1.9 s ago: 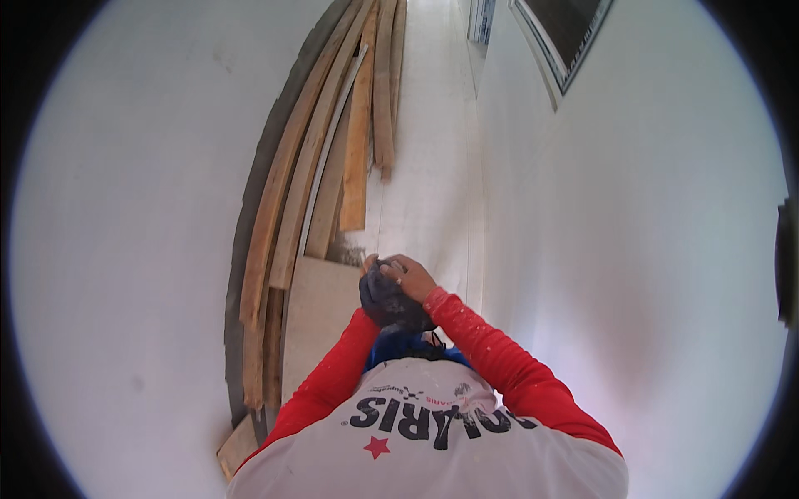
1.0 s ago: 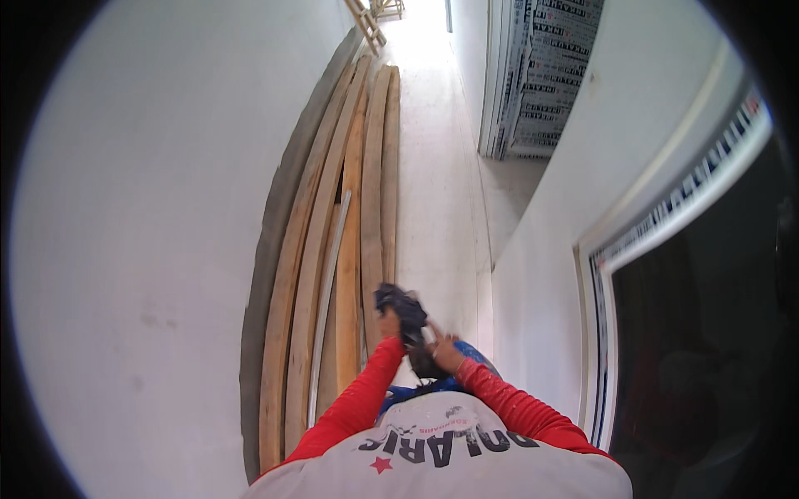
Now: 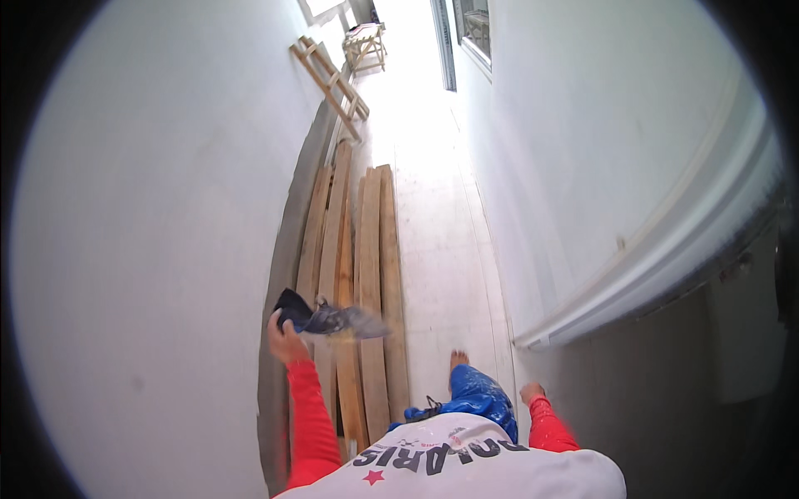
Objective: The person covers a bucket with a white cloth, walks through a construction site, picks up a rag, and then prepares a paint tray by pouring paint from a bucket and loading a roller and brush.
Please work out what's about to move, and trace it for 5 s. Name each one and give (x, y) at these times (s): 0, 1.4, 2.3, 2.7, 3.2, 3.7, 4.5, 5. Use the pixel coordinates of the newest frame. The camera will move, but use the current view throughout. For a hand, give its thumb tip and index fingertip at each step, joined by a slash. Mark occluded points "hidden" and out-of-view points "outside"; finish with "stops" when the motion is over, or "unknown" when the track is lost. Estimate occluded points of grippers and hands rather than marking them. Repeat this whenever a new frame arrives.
dark blue, grey and red rag: (327, 321) (355, 69) (354, 49) (351, 67) (351, 63) (362, 57) (366, 37) (372, 25)
left hand: (279, 328)/(271, 319) (362, 71)/(365, 68) (342, 48)/(342, 50) (343, 69)/(341, 72) (355, 62)/(353, 65) (361, 56)/(361, 58) (361, 37)/(361, 36) (370, 23)/(371, 23)
right hand: (504, 392)/(507, 393) (390, 100)/(393, 107) (367, 49)/(367, 50) (391, 64)/(393, 66) (394, 64)/(396, 67) (385, 45)/(386, 46) (382, 37)/(383, 38) (371, 27)/(370, 28)

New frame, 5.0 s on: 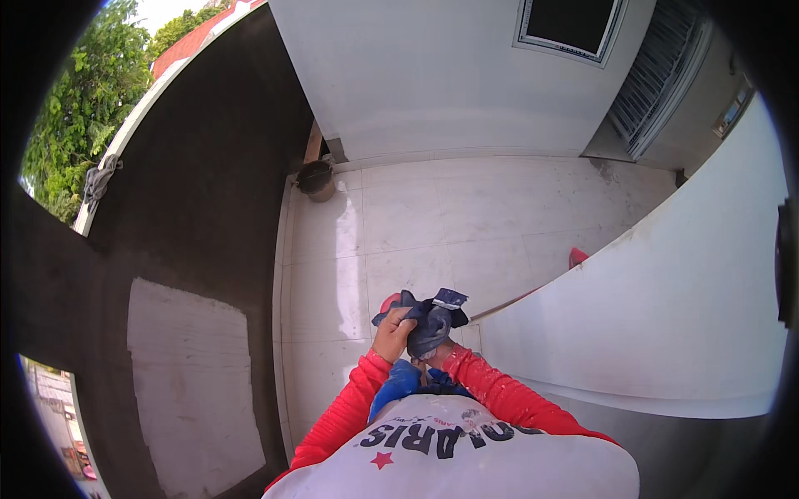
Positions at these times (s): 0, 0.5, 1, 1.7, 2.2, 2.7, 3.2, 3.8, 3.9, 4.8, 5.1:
dark blue, grey and red rag: (424, 319) (456, 162) (543, 120) (637, 145) (681, 184) (705, 166) (720, 182) (734, 186) stops
left hand: (409, 322)/(419, 314) (448, 152)/(452, 156) (549, 99)/(555, 109) (634, 129)/(633, 136) (669, 154)/(666, 158) (709, 154)/(707, 163) (722, 179)/(720, 181) (734, 182)/(734, 186) (736, 185)/(736, 189) (730, 179)/(728, 179) (732, 182)/(730, 182)
right hand: (414, 329)/(405, 329) (435, 165)/(435, 173) (536, 133)/(529, 136) (634, 149)/(629, 151) (678, 173)/(674, 174) (702, 166)/(699, 168) (724, 182)/(722, 187) (737, 186)/(735, 187) (737, 189)/(735, 190) (752, 202)/(751, 203) (750, 219)/(750, 222)

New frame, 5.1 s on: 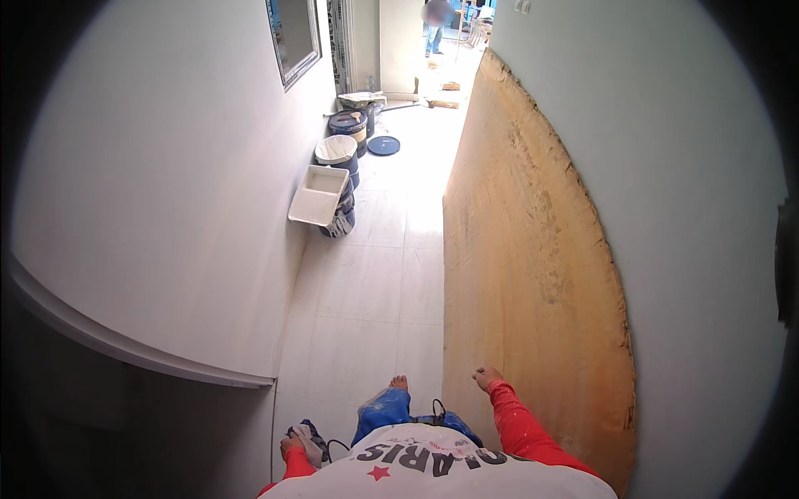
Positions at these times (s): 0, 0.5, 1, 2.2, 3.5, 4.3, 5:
dark blue, grey and red rag: (308, 443) (348, 274) (367, 279) hidden (439, 196) (420, 205) (397, 209)
left hand: (292, 430)/(292, 439) (343, 225)/(339, 238) (359, 211)/(352, 220) (381, 151)/(378, 153) (415, 149)/(417, 156) (404, 155)/(402, 161) (362, 138)/(362, 142)
right hand: (472, 375)/(476, 373) (476, 294)/(473, 299) (448, 139)/(449, 144) (374, 101)/(372, 100) (378, 96)/(377, 95) (381, 96)/(381, 95) (386, 98)/(386, 97)

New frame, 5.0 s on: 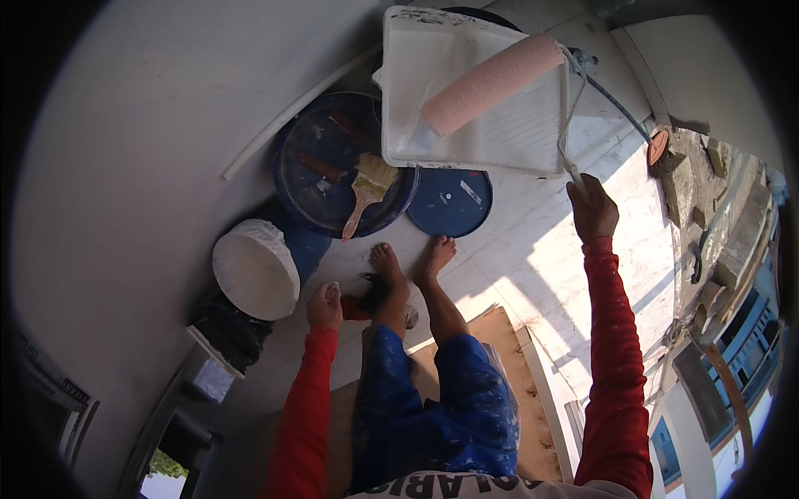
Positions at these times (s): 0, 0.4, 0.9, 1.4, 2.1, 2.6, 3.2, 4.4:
pink paint roller: (492, 85) (486, 98) (501, 114) (497, 206) (266, 415) (201, 449) (208, 444) (195, 385)
white paint tray with dark chipped edges: (473, 92) (476, 96) (476, 109) (447, 210) (369, 338) (310, 363) (304, 372) (313, 386)
left hand: (335, 287)/(334, 283) (373, 78)/(377, 85) (396, 107)/(386, 108) (369, 256)/(363, 248) (339, 366)/(336, 359) (304, 393)/(304, 392) (309, 398)/(307, 395) (333, 418)/(333, 418)
right hand: (570, 185)/(580, 176) (561, 186)/(570, 178) (563, 206)/(572, 197) (566, 292)/(573, 280) (437, 408)/(440, 400) (363, 432)/(366, 430) (359, 459)/(361, 452) (294, 331)/(275, 320)

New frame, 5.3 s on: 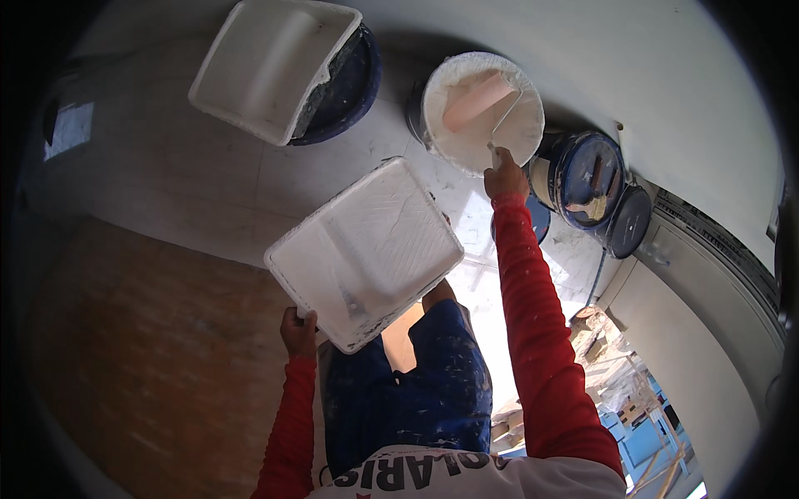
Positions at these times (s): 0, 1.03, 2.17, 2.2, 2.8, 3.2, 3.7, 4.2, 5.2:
pink paint roller: (478, 101) (466, 106) (478, 111) (478, 111) (480, 104) (482, 110) (497, 117) (500, 117) (500, 105)
white paint tray with dark chipped edges: (363, 254) (370, 240) (378, 250) (379, 251) (380, 249) (376, 254) (362, 264) (368, 259) (390, 259)
left hand: (312, 311)/(308, 310) (325, 310)/(321, 310) (340, 322)/(335, 320) (341, 322)/(336, 321) (344, 321)/(338, 320) (334, 324)/(329, 323) (302, 342)/(295, 336) (314, 327)/(306, 321) (334, 333)/(327, 328)
right hand: (493, 170)/(497, 148) (482, 137)/(482, 137) (493, 131)/(484, 120) (494, 131)/(485, 120) (494, 123)/(495, 123) (481, 129)/(482, 118) (492, 243)/(497, 234) (516, 130)/(516, 125) (548, 145)/(556, 128)

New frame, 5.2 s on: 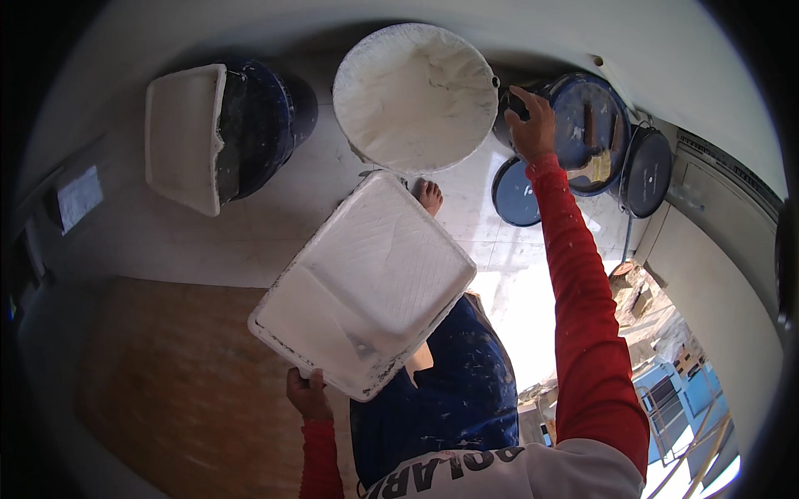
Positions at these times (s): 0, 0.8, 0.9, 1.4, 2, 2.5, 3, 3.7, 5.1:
white paint tray with dark chipped edges: (362, 286) (365, 288) (364, 289) (362, 287) (371, 283) (341, 253) (297, 210) (326, 136) (324, 135)
wooden-handled paintbrush: (593, 170) (593, 170) (593, 170) (593, 170) (593, 170) (593, 170) (590, 168) (582, 182) (570, 207)
left hand: (317, 370)/(310, 366) (318, 371)/(311, 369) (318, 371)/(311, 369) (317, 374)/(309, 370) (310, 372)/(305, 365) (279, 375)/(257, 342) (249, 338)/(250, 312) (255, 254)/(255, 221) (244, 248)/(247, 207)
right hand: (510, 112)/(512, 89) (519, 100)/(497, 79) (520, 96)/(496, 79) (544, 118)/(538, 91) (439, 401)/(420, 359) (492, 334)/(491, 310) (578, 181)/(573, 164) (615, 207)/(618, 190) (572, 210)/(577, 201)

